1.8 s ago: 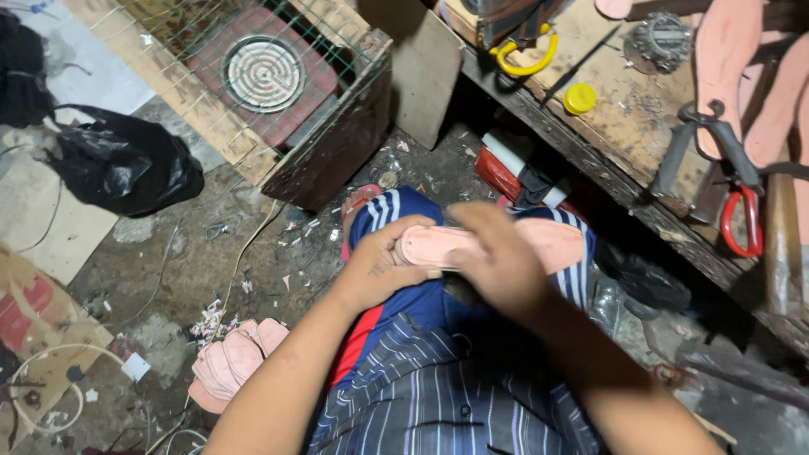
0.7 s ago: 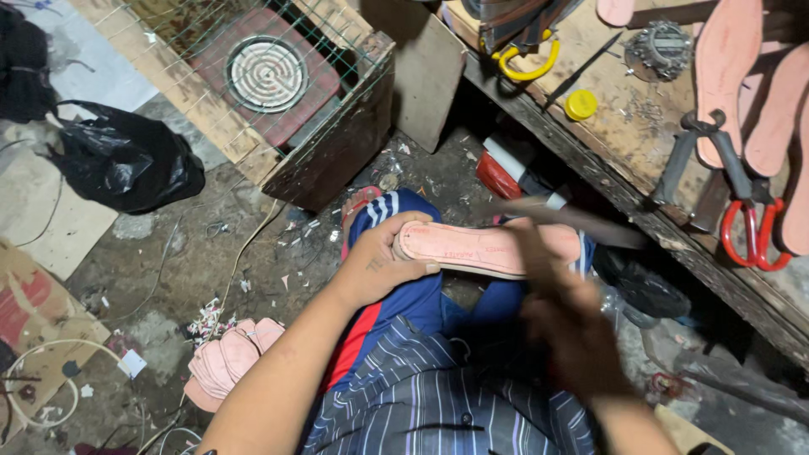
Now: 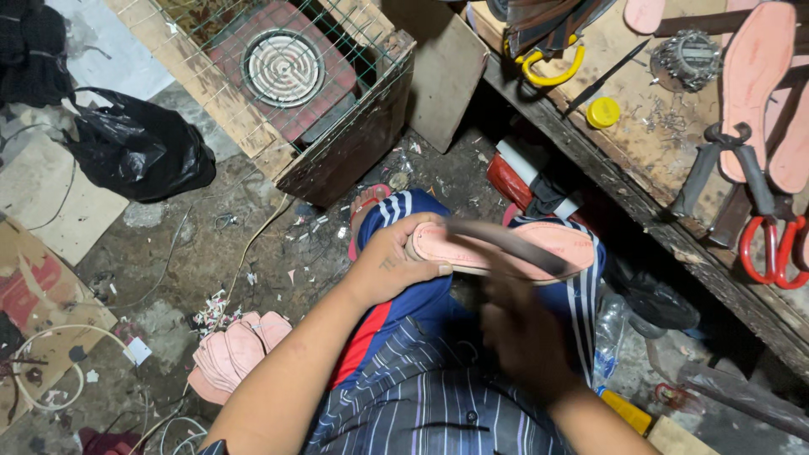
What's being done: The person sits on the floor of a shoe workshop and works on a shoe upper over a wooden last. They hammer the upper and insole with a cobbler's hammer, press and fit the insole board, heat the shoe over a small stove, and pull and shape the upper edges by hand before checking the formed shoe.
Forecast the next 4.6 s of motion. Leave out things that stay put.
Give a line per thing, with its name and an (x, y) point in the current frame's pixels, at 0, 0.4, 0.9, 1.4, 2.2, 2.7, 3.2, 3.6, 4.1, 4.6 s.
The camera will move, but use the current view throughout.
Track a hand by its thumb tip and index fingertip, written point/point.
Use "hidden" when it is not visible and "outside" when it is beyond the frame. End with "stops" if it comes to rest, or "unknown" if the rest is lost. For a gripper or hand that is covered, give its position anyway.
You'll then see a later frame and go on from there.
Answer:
wooden shoe last with pink insole: (501, 250) (504, 252) (511, 253) (544, 274) (459, 314) (473, 329) (463, 342) (488, 335) (472, 250) (479, 250)
cobbler's hammer with wooden handle: (508, 288) (487, 277) outside outside stops
left hand: (445, 270)/(448, 228) (442, 276)/(448, 232) (477, 286)/(485, 223) (516, 324)/(547, 280) (459, 319)/(472, 225) (479, 345)/(517, 252) (476, 350)/(534, 308) (493, 351)/(527, 280) (479, 287)/(500, 231) (513, 298)/(534, 264)
right hand: (493, 310)/(492, 291) (497, 310)/(494, 297) (772, 286)/outside (544, 379)/(530, 311) (501, 425)/(487, 284) (535, 353)/(553, 266) (523, 335)/(519, 292) (551, 337)/(543, 299) (543, 287)/(543, 264) (561, 284)/(558, 263)

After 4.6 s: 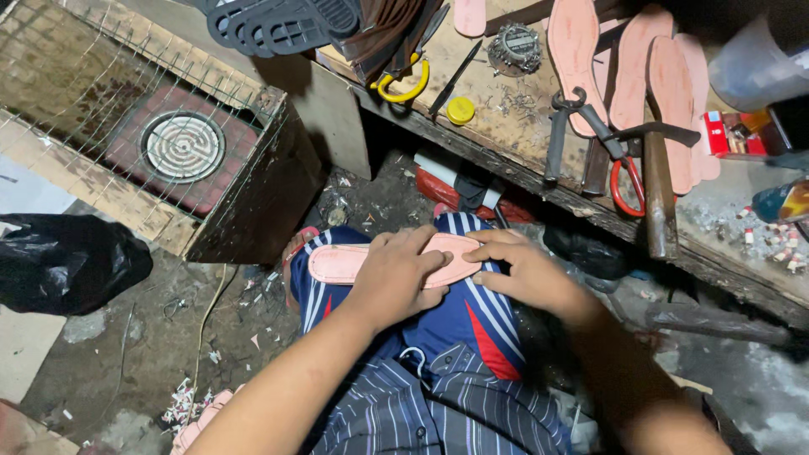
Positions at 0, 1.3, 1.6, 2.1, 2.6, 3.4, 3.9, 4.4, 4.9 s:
cobbler's hammer with wooden handle: (659, 186) (659, 186) (659, 186) (659, 186) (656, 173) (527, 312) (520, 293) (520, 288) (525, 307)
left hand: (439, 296)/(447, 259) (449, 283)/(444, 255) (447, 282)/(444, 256) (449, 270)/(450, 252) (454, 261)/(447, 261) (453, 263)/(446, 262) (456, 269)/(448, 261) (454, 297)/(446, 257) (453, 294)/(439, 262)
right hand: (484, 270)/(475, 251) (494, 222)/(489, 216) (467, 259)/(463, 253) (467, 263)/(459, 250) (590, 211)/(605, 201) (508, 327)/(517, 300) (513, 317)/(520, 300) (513, 317)/(518, 300) (515, 333)/(519, 312)

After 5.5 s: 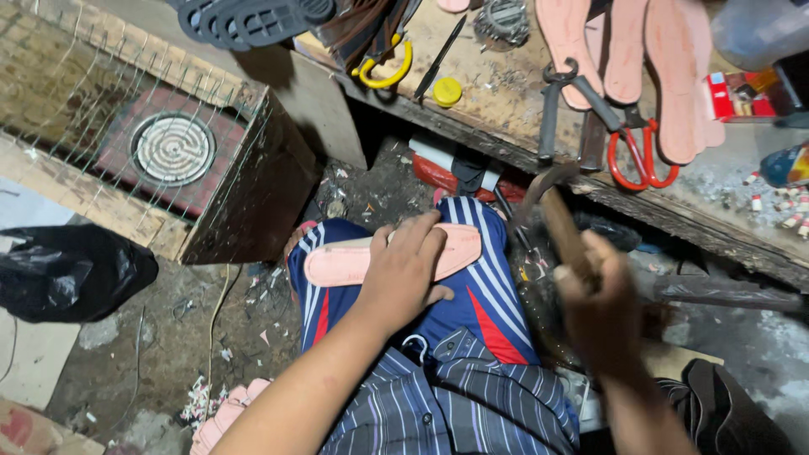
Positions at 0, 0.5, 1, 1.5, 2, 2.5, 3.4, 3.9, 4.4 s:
wooden shoe last with pink insole: (393, 258) (382, 268) (390, 262) (374, 236) (409, 259) (342, 213) (114, 115) (86, 109) (85, 104)
cobbler's hammer with wooden handle: (566, 234) (667, 162) (673, 176) stops
left hand: (446, 297)/(440, 235) (417, 291)/(441, 240) (355, 248)/(371, 208) (357, 240)/(376, 220) (384, 286)/(399, 235) (273, 295)/(299, 257) (111, 117)/(142, 130) (179, 90)/(133, 62) outside
right hand: (565, 272)/(587, 239) (635, 210)/(660, 193) (431, 335)/(417, 301) (427, 321)/(415, 258) (429, 226)/(441, 185) (487, 211)/(481, 187) (502, 231)/(508, 219) (495, 233)/(498, 221) (491, 235)/(493, 226)

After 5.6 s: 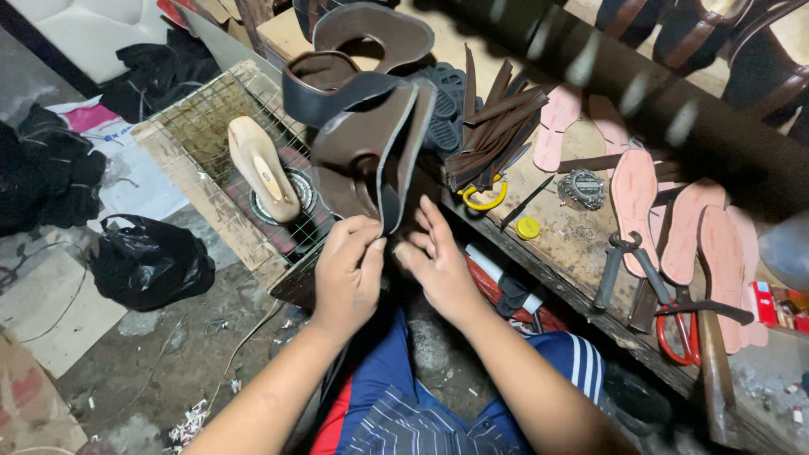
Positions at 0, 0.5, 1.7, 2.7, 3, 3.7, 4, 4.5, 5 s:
black shoe upper with brown lining: (373, 152) (446, 113) (494, 105) stops
black shoe upper with brown lining: hidden hidden (316, 185) (447, 329) (460, 339) (437, 329) (484, 348) (474, 354) (463, 361)
stack of black and brown shoe uppers: (354, 88) (319, 88) (171, 342) (359, 343) (379, 365) (167, 299) (228, 171) (404, 56) (364, 53)
left hand: (377, 237)/(379, 225) (297, 165)/(309, 164) (144, 442)/(177, 430) (327, 336)/(339, 266) (354, 366)/(332, 271) (117, 365)/(75, 283) (275, 215)/(235, 163) (394, 95)/(358, 28) (407, 71)/(387, 34)
right hand: (405, 252)/(421, 206) (489, 136)/(480, 136) (349, 217)/(344, 197) (480, 372)/(475, 344) (458, 387)/(459, 341) (436, 365)/(422, 347) (488, 363)/(481, 356) (484, 379)/(485, 363) (473, 382)/(472, 365)

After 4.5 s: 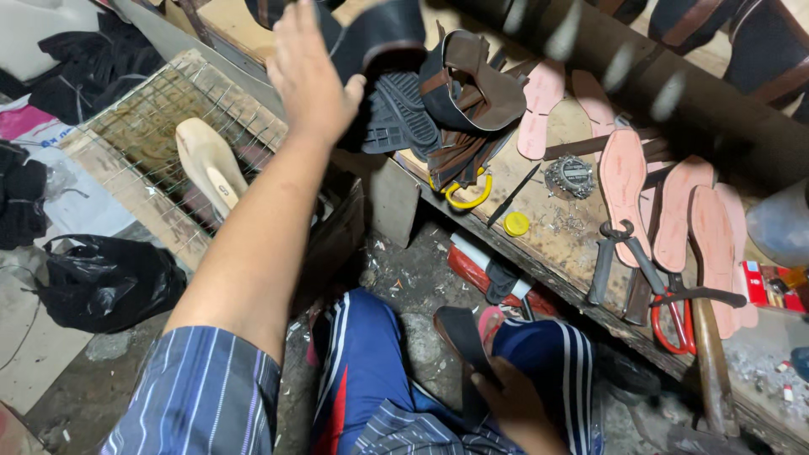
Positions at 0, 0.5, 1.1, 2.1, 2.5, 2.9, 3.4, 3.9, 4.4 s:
black shoe upper with brown lining: (471, 83) (471, 83) (471, 83) (471, 83) (471, 83) (471, 83) (477, 84) (449, 171) (436, 221)
black shoe upper with brown lining: (465, 351) (454, 361) (458, 332) (413, 309) (285, 173) (337, 33) (362, 47) stops
stack of black and brown shoe uppers: (367, 38) (320, 36) (361, 68) stops
left hand: (359, 83)/(309, 8) (371, 54)/(345, 12) (414, 297)/(424, 258) (333, 347)/(329, 292) (292, 269)/(270, 242) (357, 88)/(296, 10) (437, 121)/(455, 103) (351, 229)/(364, 220) (363, 278)/(364, 270)
right hand: (476, 378)/(477, 360) (466, 383)/(464, 365) (496, 356)/(476, 325) (505, 350)/(495, 336) (549, 347)/(554, 332) (540, 339)/(542, 332) stops

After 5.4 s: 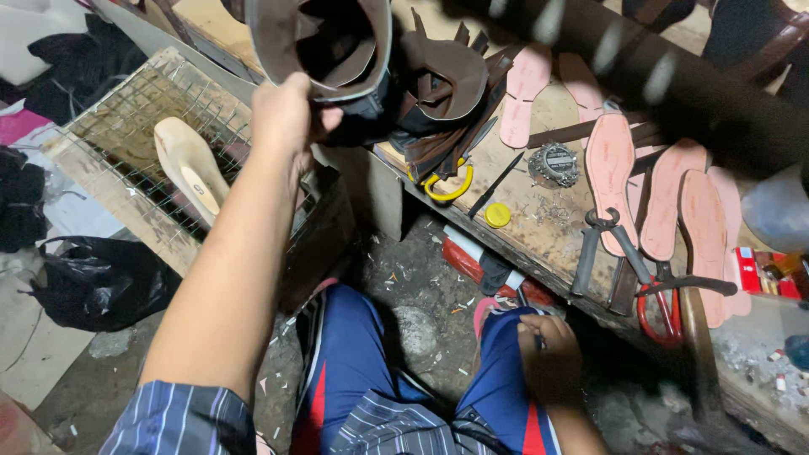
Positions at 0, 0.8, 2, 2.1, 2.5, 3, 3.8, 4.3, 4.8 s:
black shoe upper with brown lining: (322, 48) (439, 80) stops
black shoe upper with brown lining: hidden (325, 26) (314, 198) (206, 195) (95, 296) hidden hidden hidden hidden
left hand: (304, 79)/(314, 83) (340, 53)/(302, 3) (280, 291)/(247, 251) (192, 295)/(188, 267) (94, 323)/(111, 324) (198, 252)/(204, 253) (206, 255)/(203, 252) (207, 253)/(209, 248) (195, 249)/(195, 243)

